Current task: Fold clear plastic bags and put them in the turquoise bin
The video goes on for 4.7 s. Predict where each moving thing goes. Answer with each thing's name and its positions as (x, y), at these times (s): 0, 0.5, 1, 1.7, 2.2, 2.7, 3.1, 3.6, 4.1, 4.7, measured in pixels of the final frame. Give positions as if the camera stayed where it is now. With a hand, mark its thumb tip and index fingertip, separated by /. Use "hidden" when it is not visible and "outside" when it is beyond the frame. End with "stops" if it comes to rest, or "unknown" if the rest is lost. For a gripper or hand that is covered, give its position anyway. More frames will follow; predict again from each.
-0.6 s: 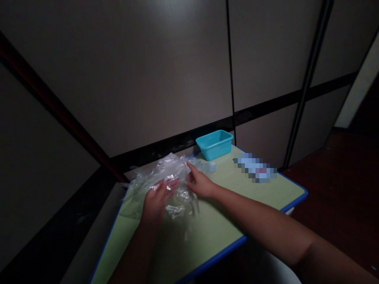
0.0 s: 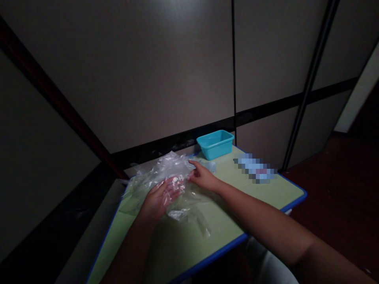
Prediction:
clear plastic bag: (184, 203) (183, 206) (181, 219) (186, 205) (187, 208) (184, 207) (183, 208) (181, 215) (178, 221) (174, 225)
left hand: (170, 180)/(175, 178) (170, 179)/(175, 182) (184, 189)/(181, 196) (171, 192)/(166, 198) (173, 196)/(174, 183) (164, 190)/(167, 186) (163, 179)/(164, 179) (172, 189)/(171, 185) (169, 200)/(173, 197) (163, 190)/(165, 183)
right hand: (187, 180)/(187, 163) (187, 189)/(184, 166) (181, 191)/(178, 178) (198, 176)/(198, 179) (193, 172)/(195, 176) (200, 182)/(202, 187) (203, 184)/(208, 190) (190, 196)/(190, 185) (198, 227)/(182, 193) (201, 228)/(183, 195)

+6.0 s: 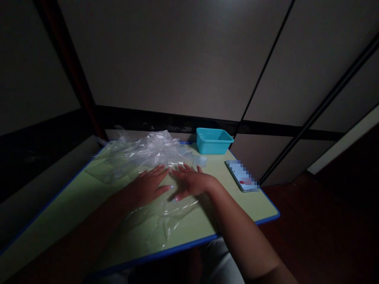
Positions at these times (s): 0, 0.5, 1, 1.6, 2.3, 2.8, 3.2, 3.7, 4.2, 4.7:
clear plastic bag: (157, 209) (150, 215) (150, 214) (159, 201) (161, 204) (161, 203) (163, 202) (164, 201) (162, 203) (156, 205)
left hand: (168, 186)/(169, 171) (169, 195)/(169, 174) (169, 193)/(170, 175) (172, 174)/(169, 180) (174, 198)/(165, 198) (169, 198)/(162, 197) (169, 213)/(179, 175) (164, 217)/(174, 173) (168, 215)/(177, 173) (162, 175)/(159, 170)
right hand: (175, 204)/(171, 170) (182, 231)/(187, 229) (181, 233)/(169, 231) (177, 189)/(174, 189) (180, 205)/(185, 200) (191, 206)/(189, 206) (193, 211)/(193, 205) (197, 206)/(200, 201) (180, 192)/(190, 196) (174, 193)/(185, 201)

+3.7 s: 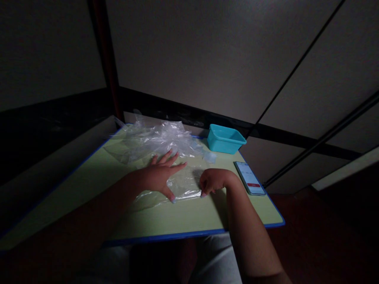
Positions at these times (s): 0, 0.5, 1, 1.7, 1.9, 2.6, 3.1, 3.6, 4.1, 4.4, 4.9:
clear plastic bag: (173, 189) (171, 190) (166, 190) (160, 193) (160, 192) (164, 203) (164, 202) (165, 202) (170, 198) (171, 191) (170, 194)
left hand: (171, 204)/(185, 164) (176, 202)/(187, 164) (174, 163)/(170, 158) (163, 167)/(155, 163) (163, 163)/(156, 160) (158, 193)/(158, 189) (175, 172)/(166, 178) (176, 179)/(168, 184) (182, 179)/(178, 181) (175, 144)/(178, 151) (185, 171)/(185, 160)
right hand: (204, 199)/(207, 195) (192, 183)/(200, 189) (184, 183)/(194, 192) (178, 198)/(194, 205) (179, 195)/(194, 203) (179, 187)/(193, 193) (180, 181)/(189, 187) (187, 172)/(190, 177) (186, 178)/(188, 174) (192, 171)/(198, 163) (179, 180)/(178, 163)

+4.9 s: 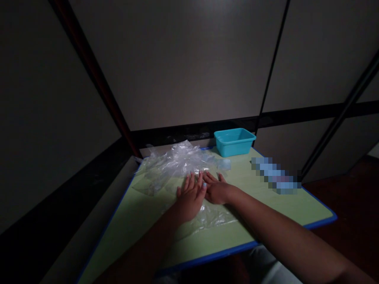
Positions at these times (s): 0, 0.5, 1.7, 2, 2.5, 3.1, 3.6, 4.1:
clear plastic bag: (197, 211) (198, 210) (201, 206) (201, 205) (208, 201) (210, 200) (219, 204) (218, 205)
left hand: (203, 186)/(201, 174) (197, 181)/(192, 168) (204, 199)/(198, 175) (203, 194)/(199, 172) (208, 220)/(218, 190) (208, 203)/(212, 211) (210, 198)/(210, 207) (212, 195)/(208, 203)
right hand: (201, 196)/(196, 179) (202, 187)/(199, 171) (237, 252)/(224, 227) (224, 250)/(213, 220) (220, 208)/(223, 215) (235, 207)/(231, 205) (250, 210)/(251, 210) (246, 197)/(249, 204)

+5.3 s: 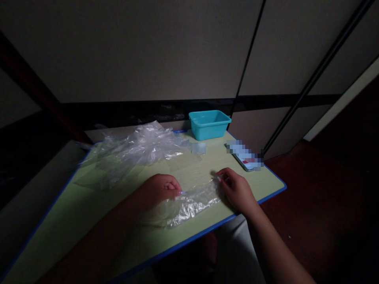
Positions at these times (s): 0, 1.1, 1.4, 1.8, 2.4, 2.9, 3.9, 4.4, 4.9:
clear plastic bag: (185, 205) (186, 209) (186, 208) (188, 208) (187, 206) (187, 201) (186, 200) (187, 203) (194, 201)
left hand: (181, 194)/(179, 195) (182, 204)/(178, 201) (182, 199)/(179, 198) (184, 207)/(182, 200) (181, 197)/(177, 200) (182, 191)/(176, 197) (181, 193)/(177, 194) (193, 210)/(204, 201) (194, 217)/(202, 198)
right hand: (221, 180)/(217, 176) (221, 182)/(217, 177) (224, 183)/(218, 180) (223, 183)/(219, 180) (223, 182)/(219, 179) (224, 181)/(219, 179) (221, 180)/(217, 181) (223, 183)/(217, 180) (232, 180)/(229, 171)

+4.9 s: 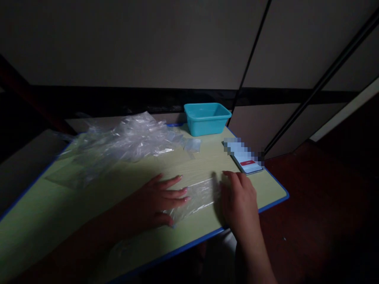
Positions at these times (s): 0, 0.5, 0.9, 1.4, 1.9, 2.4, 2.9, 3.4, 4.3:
clear plastic bag: (179, 207) (181, 205) (183, 203) (183, 205) (184, 205) (186, 207) (189, 213) stops
left hand: (177, 226)/(189, 204) (178, 220)/(187, 189) (173, 223)/(187, 189) (178, 225)/(187, 186) (174, 225)/(186, 187) (178, 227)/(190, 187) (184, 235)/(194, 191) (184, 235)/(196, 196) (183, 236)/(199, 215)
right hand: (225, 185)/(223, 174) (182, 241)/(174, 210) (215, 213)/(211, 186) (178, 241)/(174, 220) (204, 222)/(198, 199) (199, 222)/(192, 197) (190, 228)/(193, 192) (202, 220)/(205, 186) (210, 215)/(213, 182)

